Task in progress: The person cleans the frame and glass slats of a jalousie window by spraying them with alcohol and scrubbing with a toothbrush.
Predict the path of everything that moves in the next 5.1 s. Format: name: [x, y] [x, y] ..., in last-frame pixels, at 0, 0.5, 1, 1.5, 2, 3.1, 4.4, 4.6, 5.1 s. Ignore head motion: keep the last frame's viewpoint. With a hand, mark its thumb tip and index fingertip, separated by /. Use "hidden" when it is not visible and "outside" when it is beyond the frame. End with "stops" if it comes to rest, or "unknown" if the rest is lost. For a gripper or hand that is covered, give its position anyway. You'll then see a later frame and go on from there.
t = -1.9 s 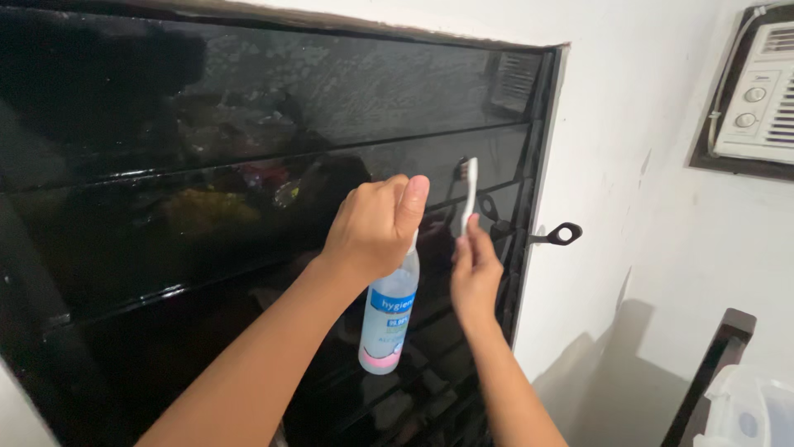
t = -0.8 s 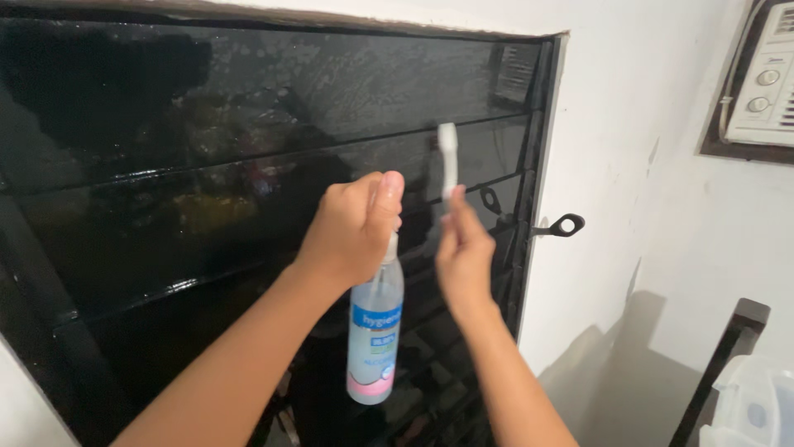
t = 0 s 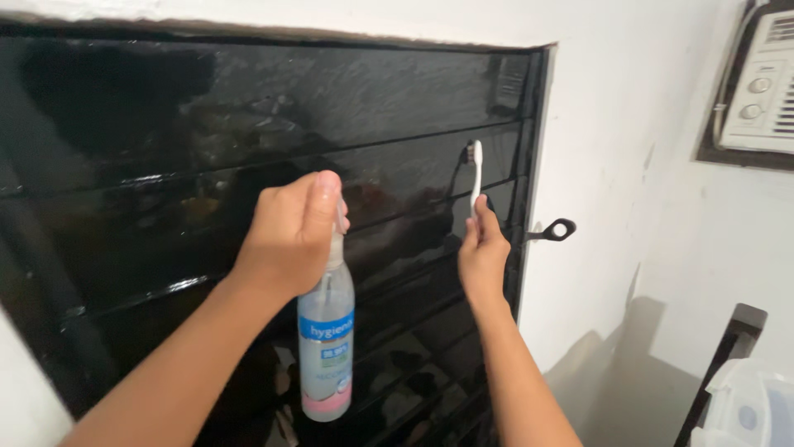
clear alcohol spray bottle with blue and pink label: [326, 330] [391, 314] [386, 317] [416, 312] [455, 280] [487, 262] [473, 274] [472, 276] [466, 274]
white toothbrush: [476, 192] [435, 227] [404, 251] [456, 233] [497, 207] [518, 171] [496, 213] [513, 207] [503, 210]
left hand: [330, 173]/[338, 216] [402, 180]/[408, 211] [397, 183]/[396, 222] [435, 184]/[430, 219] [485, 164]/[462, 201] [514, 137]/[499, 181] [496, 150]/[489, 192] [496, 155]/[486, 196] [491, 150]/[482, 194]
right hand: [467, 216]/[472, 195] [442, 259]/[443, 232] [417, 285]/[415, 255] [464, 270]/[464, 236] [489, 233]/[497, 210] [511, 200]/[518, 178] [496, 243]/[503, 219] [505, 230]/[513, 212] [497, 235]/[506, 215]

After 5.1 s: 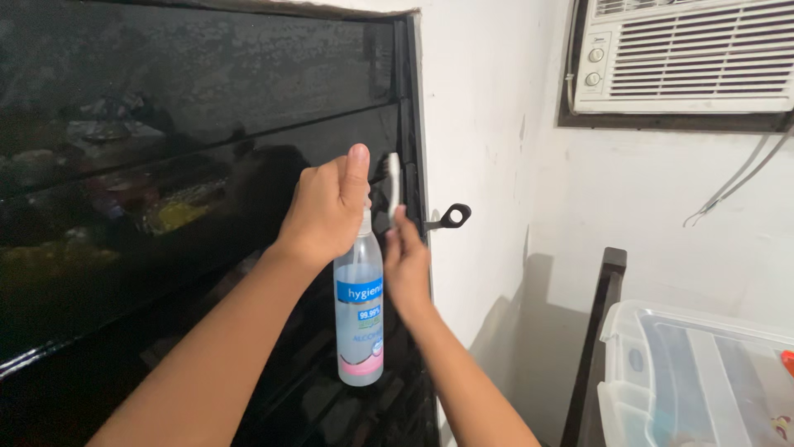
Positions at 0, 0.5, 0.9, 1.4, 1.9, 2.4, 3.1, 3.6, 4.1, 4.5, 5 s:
clear alcohol spray bottle with blue and pink label: [359, 293] [365, 287] [363, 287] [362, 289] [358, 289] [361, 289] [324, 331] [320, 362] [287, 402] [284, 395] [333, 339]
white toothbrush: [393, 205] [418, 164] [417, 153] [417, 156] [418, 183] [413, 195] [408, 211] [417, 200] [402, 214] [388, 224] [376, 225]
left hand: [360, 145]/[363, 196] [368, 139]/[371, 189] [360, 139]/[366, 189] [362, 140]/[368, 190] [359, 138]/[365, 189] [363, 140]/[367, 191] [314, 162]/[328, 219] [311, 184]/[321, 244] [261, 212]/[288, 260] [271, 201]/[288, 255] [342, 181]/[343, 233]
right hand: [392, 233]/[397, 210] [423, 201]/[423, 171] [423, 191]/[420, 162] [423, 190]/[422, 164] [424, 216]/[423, 185] [418, 223]/[417, 191] [417, 236]/[414, 213] [432, 223]/[421, 201] [418, 233]/[411, 215] [412, 244]/[401, 227] [397, 245]/[384, 228]

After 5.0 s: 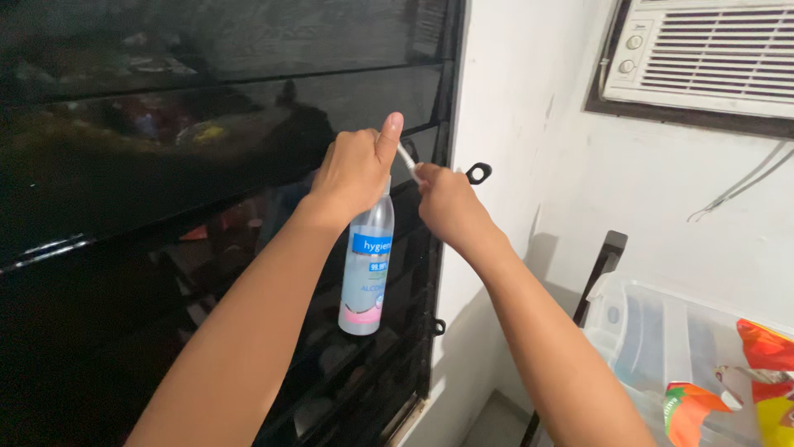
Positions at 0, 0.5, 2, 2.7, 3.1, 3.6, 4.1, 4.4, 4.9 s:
clear alcohol spray bottle with blue and pink label: [370, 248] [387, 247] [349, 270] [302, 303] [254, 340] [213, 379] [131, 433] outside outside
white toothbrush: [412, 166] [441, 154] [400, 177] [353, 196] [319, 213] [284, 232] [229, 256] [124, 301] [82, 328]
left hand: [396, 116]/[386, 166] [400, 114]/[396, 164] [348, 121]/[349, 176] [294, 142]/[302, 200] [236, 161]/[253, 228] [180, 185]/[208, 251] [63, 212]/[121, 287] [5, 227]/[70, 302] outside
right hand: [428, 185]/[418, 170] [449, 178]/[444, 159] [415, 203]/[404, 178] [372, 223]/[361, 197] [348, 247]/[331, 218] [318, 263]/[298, 235] [271, 288]/[241, 250] [192, 353]/[159, 294] [161, 390]/[117, 321]

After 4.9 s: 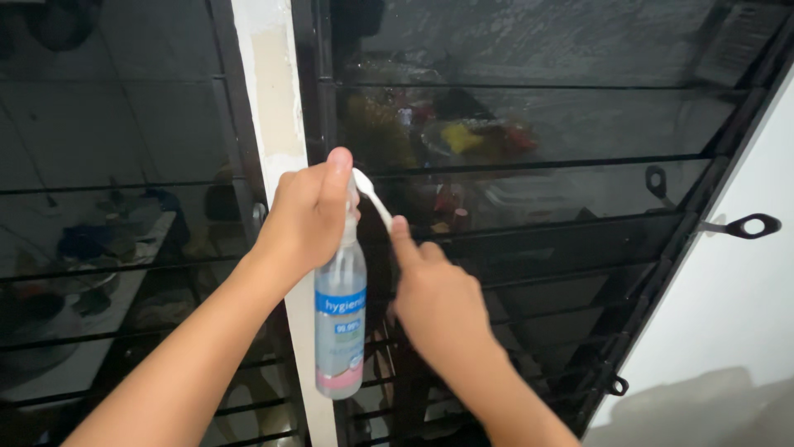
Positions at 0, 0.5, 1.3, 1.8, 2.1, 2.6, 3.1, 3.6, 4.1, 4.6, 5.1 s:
clear alcohol spray bottle with blue and pink label: [340, 304] [353, 327] [366, 337] [373, 328] [381, 313] [381, 310] [378, 316] [376, 320] stops
white toothbrush: [387, 219] [400, 222] [414, 224] [400, 241] [404, 226] [409, 230] [409, 247] [410, 253] [412, 221] [409, 219] [404, 220]
left hand: [342, 152]/[349, 206] [353, 216]/[358, 233] [360, 261]/[364, 256] [378, 242]/[376, 236] [383, 225]/[385, 227] [392, 218]/[391, 224] [395, 216]/[383, 245] [388, 222]/[384, 246] [378, 229]/[390, 247] stops
right hand: [410, 276]/[403, 222] [424, 271]/[412, 228] [423, 260]/[422, 229] [408, 272]/[408, 246] [410, 259]/[412, 235] [415, 261]/[415, 239] [413, 277]/[414, 249] [415, 284]/[418, 256] [413, 268]/[417, 239] stops

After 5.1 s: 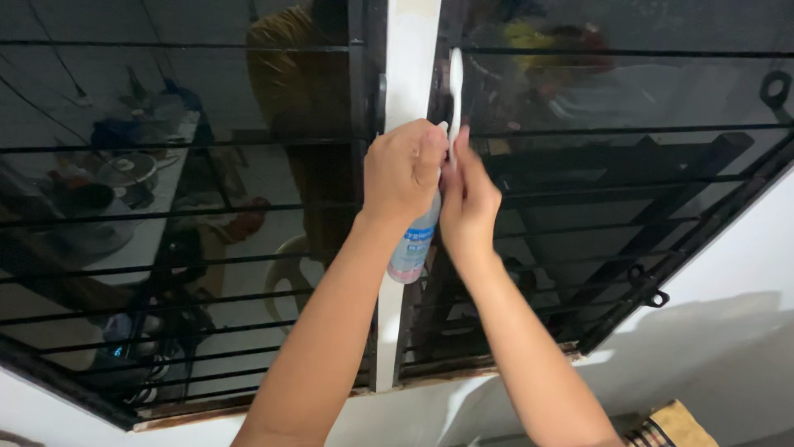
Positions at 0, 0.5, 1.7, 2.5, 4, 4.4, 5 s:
clear alcohol spray bottle with blue and pink label: [419, 227] [419, 228] [413, 232] [408, 228] stops
white toothbrush: [455, 118] [453, 151] [472, 140] [488, 140] [549, 95] [559, 101] [548, 99]
left hand: [438, 128]/[441, 150] [436, 128]/[441, 150] [427, 128]/[435, 152] [422, 126]/[432, 151] [411, 134]/[425, 159] stops
right hand: [455, 169]/[463, 137] [452, 185]/[459, 158] [480, 173]/[485, 145] [528, 172]/[497, 131] [583, 139]/[552, 96] [579, 141]/[554, 104] [573, 145]/[552, 99]

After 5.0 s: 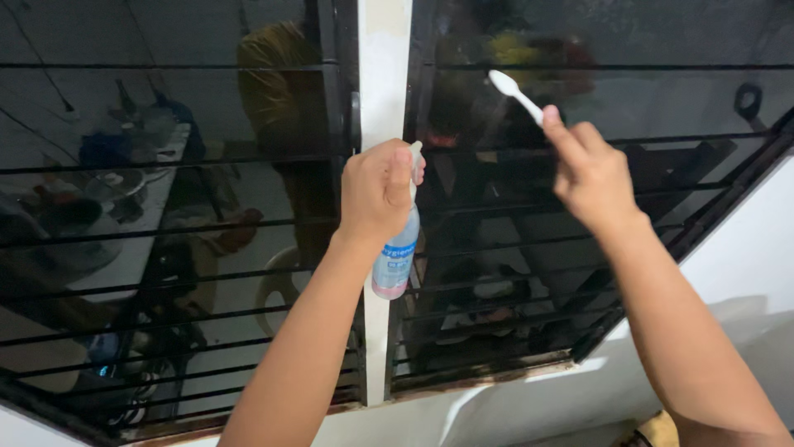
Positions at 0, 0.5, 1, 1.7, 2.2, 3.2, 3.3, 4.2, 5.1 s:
clear alcohol spray bottle with blue and pink label: [398, 245] [399, 244] [398, 246] [400, 243] [401, 242] [399, 239] [405, 241] [471, 225] [467, 239]
white toothbrush: [537, 113] [485, 144] [522, 134] [532, 146] [567, 111] [551, 152] [568, 151] [579, 115] [588, 115]
left hand: [403, 144]/[419, 173] [402, 143]/[419, 172] [404, 146]/[420, 175] [402, 143]/[417, 172] [404, 146]/[418, 171] [400, 139]/[413, 163] [414, 141]/[424, 161] [504, 111]/[493, 148] [502, 127]/[493, 157]
right hand: [562, 158]/[541, 114] [527, 175]/[495, 133] [549, 170]/[520, 126] [570, 182]/[536, 142] [590, 156]/[570, 110] [582, 188]/[557, 148] [590, 184]/[572, 146] [587, 156]/[589, 117] [606, 159]/[595, 117]

